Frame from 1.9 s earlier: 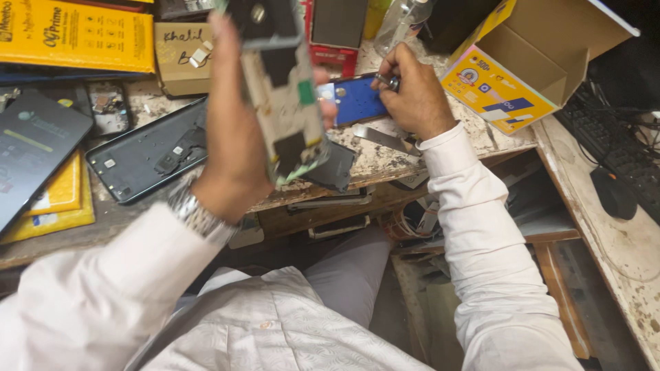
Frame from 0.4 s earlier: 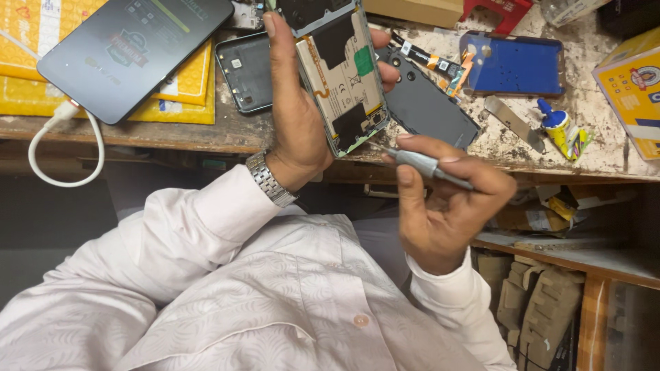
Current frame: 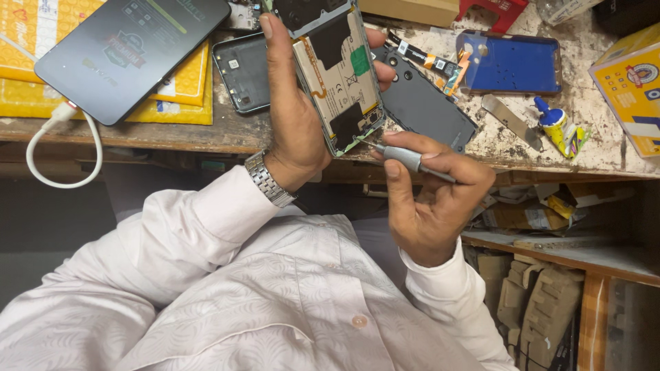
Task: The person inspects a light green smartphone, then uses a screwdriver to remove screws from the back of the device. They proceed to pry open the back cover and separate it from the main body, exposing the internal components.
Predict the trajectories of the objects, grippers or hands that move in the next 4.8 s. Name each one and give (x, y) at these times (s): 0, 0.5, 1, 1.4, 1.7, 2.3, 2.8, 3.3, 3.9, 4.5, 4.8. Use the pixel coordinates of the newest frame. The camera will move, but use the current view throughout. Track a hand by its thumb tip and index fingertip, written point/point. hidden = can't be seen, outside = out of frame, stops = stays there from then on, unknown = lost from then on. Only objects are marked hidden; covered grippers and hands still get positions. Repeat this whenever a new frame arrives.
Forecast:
light green smartphone with exposed internals: (330, 60) (329, 60) (341, 52) (357, 46) (361, 37) (379, 41) (373, 38) (372, 43) (373, 34) (381, 11) (378, 9)
silver precision screwdriver: (408, 161) (408, 163) (413, 153) (425, 150) (420, 148) (443, 136) (440, 139) (413, 163) (413, 153) (424, 125) (419, 121)
left hand: (252, 23)/(368, 38) (254, 27)/(362, 35) (270, 17)/(374, 33) (281, 3)/(387, 18) outside/(393, 10) outside/(418, 8) outside/(408, 8) outside/(402, 14) outside outside outside
right hand: (390, 163)/(434, 159) (391, 155)/(426, 160) (395, 169)/(418, 135) (416, 150)/(446, 115) (426, 155)/(435, 138) (451, 149)/(464, 137) (444, 149)/(455, 141) (418, 165)/(429, 155) (412, 145)/(424, 138) (432, 120)/(446, 86) (424, 125)/(437, 101)

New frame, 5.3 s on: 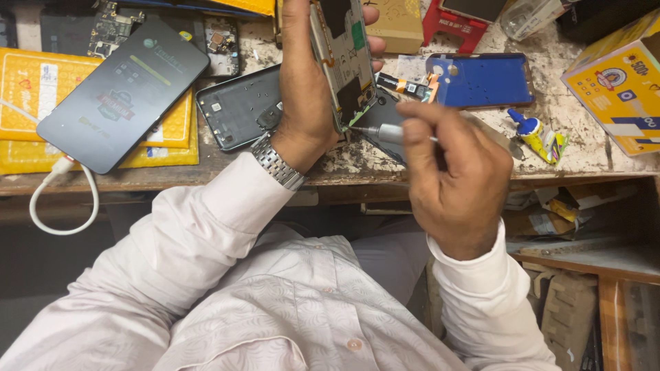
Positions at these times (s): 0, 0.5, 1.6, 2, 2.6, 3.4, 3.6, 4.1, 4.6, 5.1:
light green smartphone with exposed internals: (341, 41) (343, 39) (344, 44) (343, 44) (341, 43) (343, 43) (345, 42) (344, 45) (346, 44) (361, 58)
silver precision screwdriver: (394, 134) (400, 135) (388, 132) (389, 134) (387, 134) (401, 132) (400, 134) (397, 132) (394, 130) (456, 120)
right hand: (410, 130)/(408, 109) (394, 137)/(411, 104) (403, 142)/(398, 135) (404, 144)/(401, 141) (403, 141)/(401, 138) (406, 130)/(413, 112) (402, 138)/(410, 115) (400, 129)/(406, 108) (410, 150)/(403, 142) (463, 136)/(466, 125)

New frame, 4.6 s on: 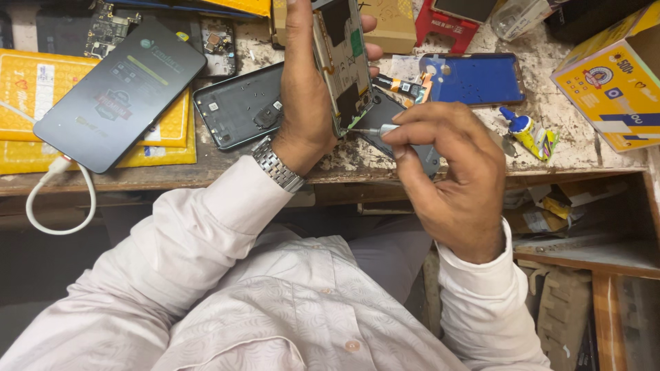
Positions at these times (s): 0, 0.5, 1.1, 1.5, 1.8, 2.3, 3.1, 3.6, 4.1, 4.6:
light green smartphone with exposed internals: (341, 46) (356, 61) (378, 49) (376, 50) (372, 48) (368, 46) (365, 43) (364, 44) (366, 42) (524, 41)
silver precision screwdriver: (390, 131) (451, 120) (423, 141) (413, 143) (412, 145) (407, 136) (417, 135) (416, 132) (420, 127) (549, 64)
left hand: (282, 5)/(353, 8) (312, 6)/(390, 31) outside/(403, 7) outside/(399, 9) outside/(395, 11) outside/(387, 6) outside/(384, 6) outside/(380, 5) outside/(384, 1) outside
right hand: (406, 151)/(399, 142) (458, 136)/(461, 125) (433, 158)/(436, 151) (421, 160)/(424, 146) (413, 150)/(420, 133) (413, 135)/(425, 104) (425, 135)/(432, 104) (415, 132)/(422, 117) (437, 149)/(433, 137) (555, 80)/(557, 71)

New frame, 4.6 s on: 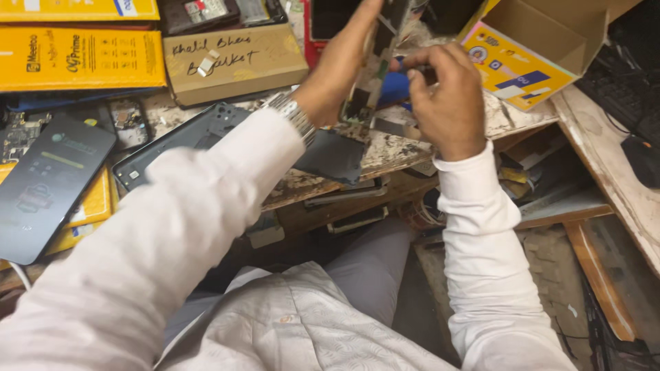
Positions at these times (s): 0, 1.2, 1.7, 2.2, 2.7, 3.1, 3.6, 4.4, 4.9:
light green smartphone with exposed internals: (379, 54) (312, 33) (163, 141) (151, 150) (138, 150) (139, 154) (135, 147) (117, 135) (143, 135)
silver precision screwdriver: (404, 65) (450, 96) (315, 154) (270, 155) (255, 164) (256, 161) (246, 162) hidden hidden
left hand: outside/(397, 13) outside/(341, 10) (80, 120)/(182, 98) (69, 140)/(163, 109) (52, 140)/(153, 114) (56, 144)/(156, 109) (44, 138)/(157, 100) (13, 122)/(135, 79) (36, 117)/(156, 90)
right hand: (415, 75)/(412, 68) (468, 88)/(479, 94) (322, 126)/(305, 138) (257, 160)/(247, 137) (249, 167)/(236, 147) (246, 160)/(238, 145) (247, 164)/(240, 149) (232, 188)/(225, 169) (224, 186)/(215, 172)

